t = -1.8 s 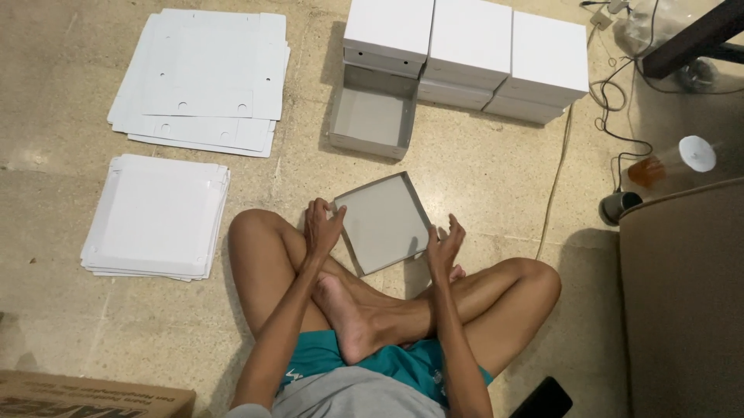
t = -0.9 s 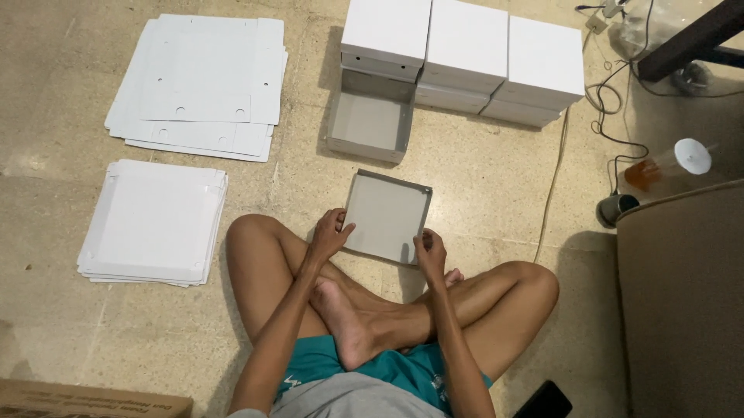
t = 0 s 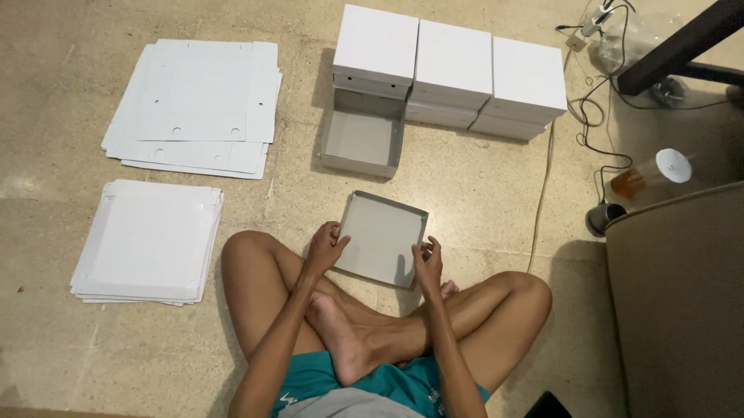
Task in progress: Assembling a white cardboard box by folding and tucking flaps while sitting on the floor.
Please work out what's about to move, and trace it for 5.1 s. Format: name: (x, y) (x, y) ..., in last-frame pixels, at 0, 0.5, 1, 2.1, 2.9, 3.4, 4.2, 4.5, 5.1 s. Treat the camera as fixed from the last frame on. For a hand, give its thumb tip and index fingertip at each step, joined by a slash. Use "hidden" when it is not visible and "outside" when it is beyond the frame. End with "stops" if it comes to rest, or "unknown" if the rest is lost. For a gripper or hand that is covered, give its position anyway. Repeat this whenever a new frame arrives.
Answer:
left hand: (350, 239)/(341, 231) (345, 232)/(334, 244) (344, 232)/(326, 215) (346, 234)/(330, 218) (342, 235)/(335, 226) (338, 226)/(327, 224) (354, 260)/(344, 226) (349, 264)/(350, 263) (355, 248)/(350, 248)
right hand: (413, 245)/(428, 238) (411, 241)/(430, 228) (419, 245)/(434, 245) (412, 243)/(424, 239) (405, 245)/(416, 239) (430, 242)/(448, 239) (416, 253)/(429, 243) (422, 241)/(430, 232) (397, 172)/(397, 156)

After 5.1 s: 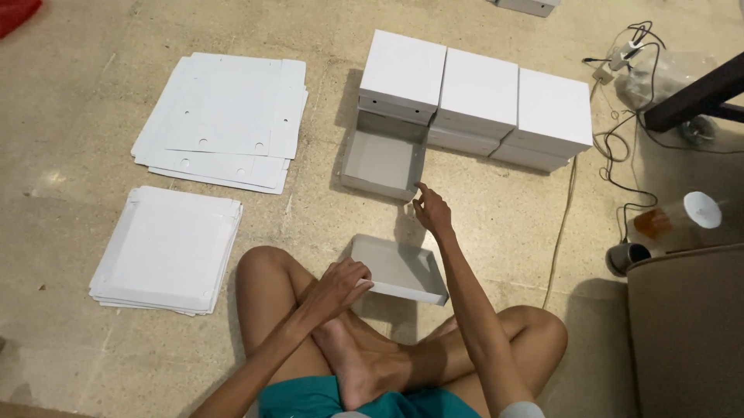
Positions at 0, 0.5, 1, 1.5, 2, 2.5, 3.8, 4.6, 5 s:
shallow white cardboard box lid: (398, 269) (403, 288) (401, 284) (400, 265) (398, 229) (395, 223) (391, 222) (390, 230) (391, 231)
deep cardboard box base with gray interior: (385, 157) (392, 216) (397, 236) (397, 236) (397, 236) (397, 236) hidden hidden hidden
left hand: (372, 284)/(367, 283) (361, 264)/(357, 276) (353, 248)/(354, 247) (362, 256)/(349, 245) (358, 221)/(347, 211) (357, 212)/(353, 207) (355, 215)/(345, 214) (356, 256)/(345, 260) (356, 263)/(348, 263)
right hand: (417, 201)/(417, 186) (424, 259)/(423, 251) (444, 310)/(448, 286) (444, 293)/(445, 284) (432, 254)/(443, 252) (422, 248)/(435, 250) (422, 245)/(434, 249) (427, 266)/(431, 269) (428, 263)/(436, 266)

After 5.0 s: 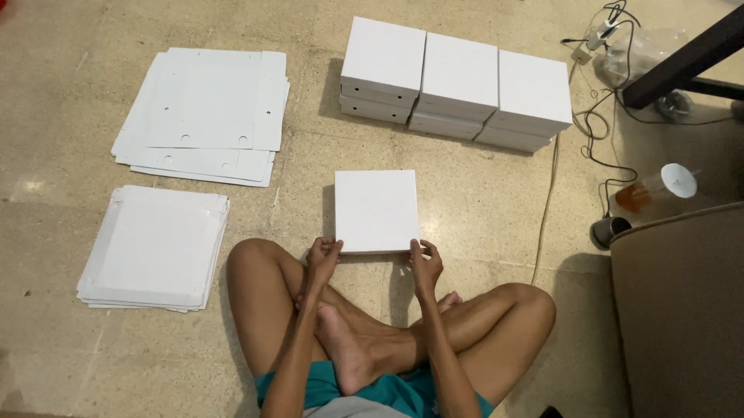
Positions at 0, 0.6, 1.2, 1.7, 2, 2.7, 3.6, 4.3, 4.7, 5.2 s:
shallow white cardboard box lid: (377, 211) (389, 221) (386, 244) (384, 243) (382, 246) (393, 245) (390, 243) (391, 223) (388, 231) (388, 232)
left hand: (344, 244)/(336, 245) (351, 223)/(340, 202) (358, 207)/(349, 199) (355, 198)/(353, 197) (347, 204)/(346, 202) (359, 237)/(355, 222) (351, 236)/(341, 218) (347, 221)/(337, 209) (345, 226)/(346, 221) (343, 229)/(346, 220)
right hand: (415, 240)/(422, 244) (417, 248)/(434, 238) (425, 249)/(430, 242) (424, 247)/(428, 240) (416, 262)/(426, 263) (420, 257)/(432, 249) (417, 263)/(435, 257) (416, 251)/(435, 243) (421, 246)/(434, 233) (421, 245)/(430, 232)

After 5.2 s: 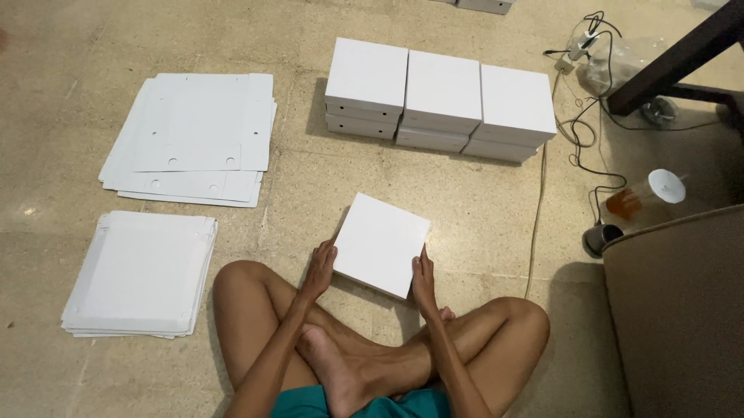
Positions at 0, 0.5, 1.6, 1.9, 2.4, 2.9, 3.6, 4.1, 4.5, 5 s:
shallow white cardboard box lid: (380, 245) (379, 248) (377, 247) (378, 247) (386, 242) (384, 228) stops
left hand: (335, 245)/(338, 235) (335, 253)/(336, 244) (335, 247)/(339, 253) (336, 247)/(339, 254) (345, 262)/(341, 262) (338, 240)/(325, 221) (340, 236)/(344, 236) (340, 239)/(345, 239) (343, 237)/(346, 223) (343, 235)/(346, 223)
right hand: (414, 257)/(423, 244) (412, 260)/(422, 252) (408, 255)/(413, 247) (409, 254)/(415, 247) (420, 266)/(442, 259) (414, 258)/(431, 247) (416, 247)/(427, 238) (417, 244)/(424, 235) (418, 242)/(426, 232) (417, 238)/(425, 231)

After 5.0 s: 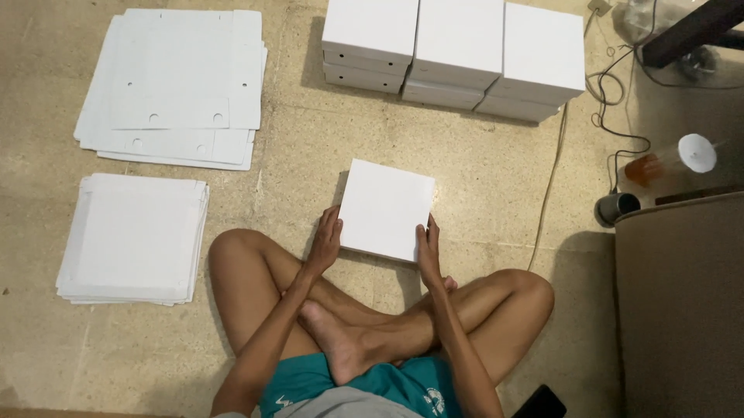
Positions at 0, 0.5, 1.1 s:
shallow white cardboard box lid: (386, 210) (383, 220) (382, 187)
left hand: (339, 218)/(343, 204) (345, 219)/(338, 218) (335, 186)/(328, 175)
right hand: (420, 224)/(429, 214) (413, 228)/(424, 228) (424, 197)/(440, 182)

